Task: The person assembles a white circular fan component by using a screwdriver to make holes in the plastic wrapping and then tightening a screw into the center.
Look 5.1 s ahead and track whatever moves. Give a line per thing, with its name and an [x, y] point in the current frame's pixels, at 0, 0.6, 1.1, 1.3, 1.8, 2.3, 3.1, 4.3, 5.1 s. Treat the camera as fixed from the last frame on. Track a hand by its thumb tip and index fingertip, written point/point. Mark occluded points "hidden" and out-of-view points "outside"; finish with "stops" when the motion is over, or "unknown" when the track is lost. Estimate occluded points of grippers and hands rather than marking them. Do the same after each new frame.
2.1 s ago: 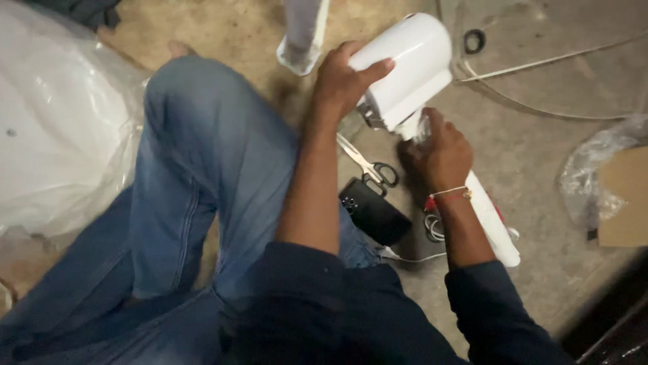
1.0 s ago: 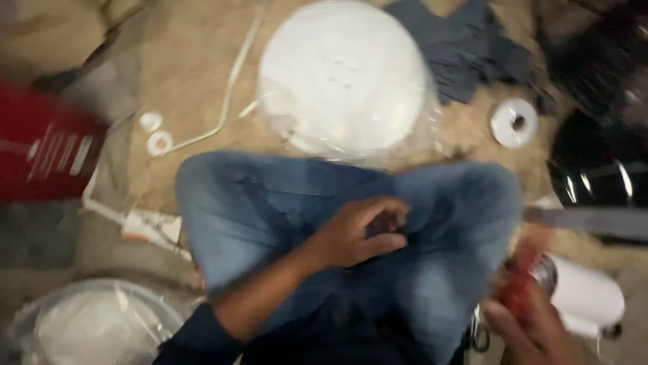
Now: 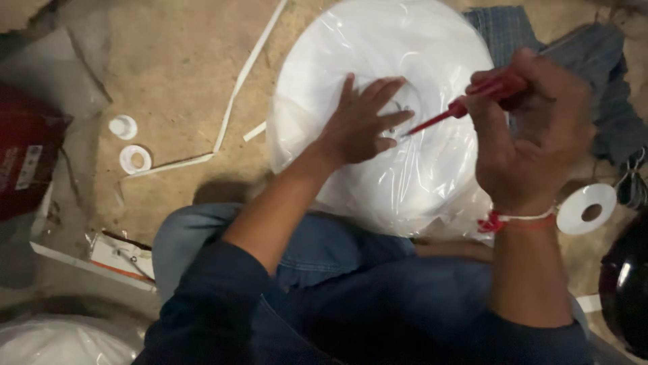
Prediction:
red screwdriver: [466, 104] [427, 100] [417, 105] [415, 105] [420, 112] [419, 122] [403, 130] [395, 119] [413, 117]
small metal screw: [431, 169] [431, 169] [431, 169] [392, 128] [393, 125] [393, 128] [395, 127] [393, 130] [391, 132]
left hand: [391, 150]/[409, 117] [394, 160]/[412, 112] [392, 162]/[412, 112] [393, 162]/[411, 112] [393, 159]/[413, 110] [394, 160]/[414, 110] [394, 160]/[415, 112] [396, 167]/[417, 113] [401, 160]/[413, 111]
right hand: [480, 91]/[521, 67] [449, 92]/[488, 72] [441, 94]/[481, 76] [441, 95]/[480, 77] [461, 98]/[478, 99] [442, 109]/[462, 101] [462, 103]/[464, 111] [456, 84]/[455, 85] [456, 93]/[469, 85]

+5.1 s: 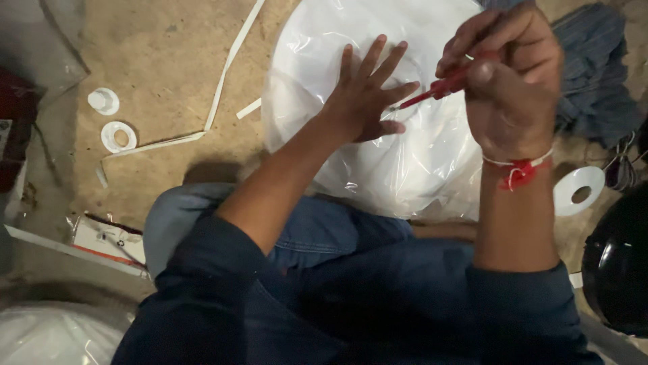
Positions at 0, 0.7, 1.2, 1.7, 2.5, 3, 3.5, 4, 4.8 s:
red screwdriver: [446, 86] [431, 106] [438, 94] [439, 68] [434, 75] [442, 79] [449, 81] [420, 82] [449, 79]
left hand: [399, 140]/[415, 87] [396, 155]/[419, 85] [396, 156]/[417, 86] [395, 154]/[418, 86] [396, 154]/[417, 85] [395, 151]/[418, 81] stops
right hand: [479, 65]/[493, 56] [432, 109]/[439, 84] [504, 51]/[495, 47] [495, 34]/[489, 20] [497, 53]/[474, 50] [520, 64]/[493, 61] [519, 43]/[506, 47] [509, 40]/[486, 44] [502, 47]/[498, 60]

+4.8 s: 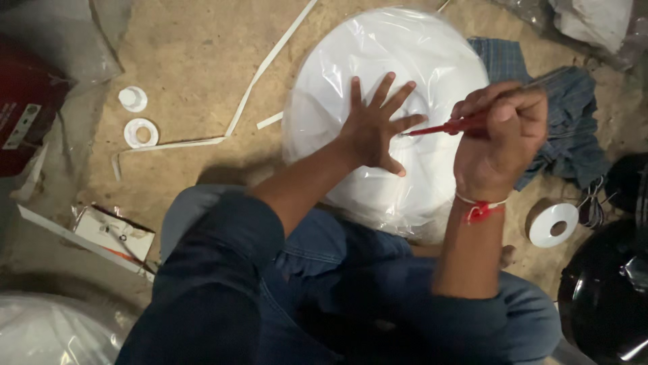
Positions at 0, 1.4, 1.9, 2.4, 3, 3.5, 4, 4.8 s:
red screwdriver: [457, 126] [466, 134] [477, 136] [468, 136] [458, 133] [457, 130] [457, 124] [453, 130]
left hand: [397, 179]/[421, 120] [402, 175]/[428, 122] [404, 171]/[429, 119] [406, 173]/[434, 131] [402, 176]/[430, 130] [401, 178]/[429, 125] [401, 182]/[432, 120] [400, 183]/[430, 119]
right hand: [506, 106]/[500, 115] [491, 106]/[526, 118] [508, 109]/[536, 119] [496, 115]/[522, 116] [504, 134]/[498, 116] [498, 126]/[508, 110] [499, 108]/[513, 97] [516, 114]/[512, 106]

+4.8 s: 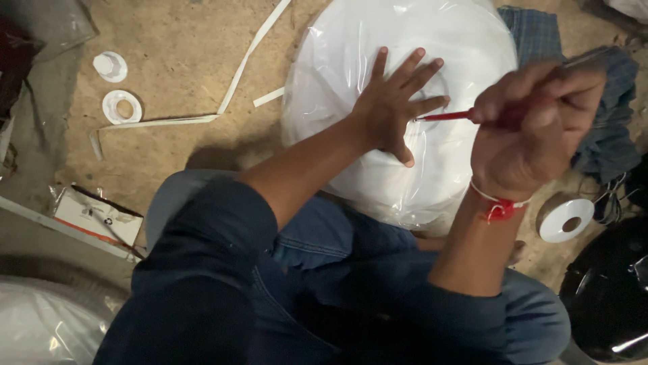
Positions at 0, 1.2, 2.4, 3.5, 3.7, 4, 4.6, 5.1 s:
red screwdriver: [476, 115] [489, 121] [490, 130] hidden hidden [547, 165] [511, 136] [506, 133]
small metal screw: [415, 120] [426, 125] [426, 128] [417, 126] [420, 125] hidden hidden hidden
left hand: [405, 168]/[445, 99] [405, 165]/[446, 111] [406, 167]/[449, 112] [413, 120]/[428, 46] [414, 117]/[434, 49] [447, 122]/[477, 117] [447, 135]/[456, 133] [442, 134]/[450, 131]
right hand: [556, 101]/[551, 90] [580, 123]/[544, 108] [526, 144]/[559, 119] [421, 134]/[443, 133] [431, 125]/[451, 124] [598, 132]/[578, 133] [581, 125]/[554, 120] [574, 114]/[544, 115]

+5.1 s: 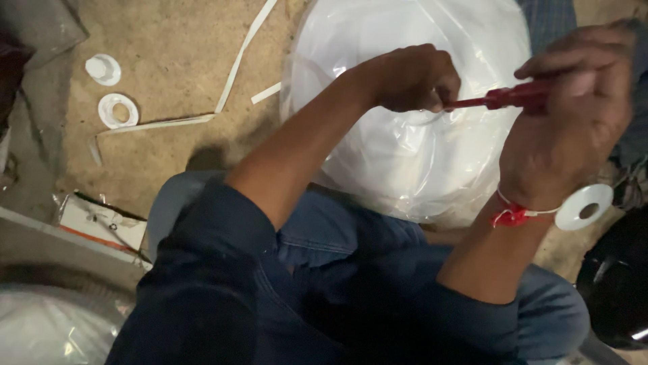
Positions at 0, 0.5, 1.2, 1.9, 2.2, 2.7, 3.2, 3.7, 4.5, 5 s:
red screwdriver: [501, 98] [495, 95] [501, 62] [500, 69] [502, 69] [520, 81] [617, 78] outside outside [520, 26]
left hand: [439, 110]/[448, 107] [440, 97]/[464, 87] [451, 90]/[450, 66] [451, 92]/[464, 77] [450, 94]/[446, 74] [435, 93]/[437, 78] [423, 87]/[423, 78] [435, 102]/[435, 93] [435, 66]/[448, 59] [424, 65]/[434, 61]
right hand: [573, 70]/[542, 75] [508, 90]/[546, 83] [529, 59]/[546, 40] [545, 68]/[558, 43] [514, 78]/[538, 56] [521, 77]/[545, 73] outside outside outside outside

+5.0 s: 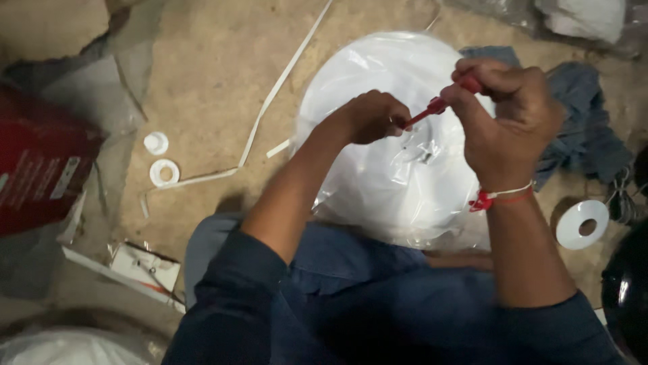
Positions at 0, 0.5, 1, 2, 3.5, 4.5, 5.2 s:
red screwdriver: [438, 104] [427, 107] [420, 116] [407, 118] [407, 125] [391, 122] [411, 120]
left hand: [399, 134]/[406, 130] [390, 138]/[392, 133] [389, 138]/[387, 134] [423, 157]/[420, 155] [385, 183]/[394, 115] stops
right hand: [448, 87]/[482, 80] [436, 90]/[466, 85] [428, 98]/[453, 101] [419, 104]/[440, 106] [431, 105]/[437, 105] [425, 94]/[401, 106] [459, 83]/[436, 91]

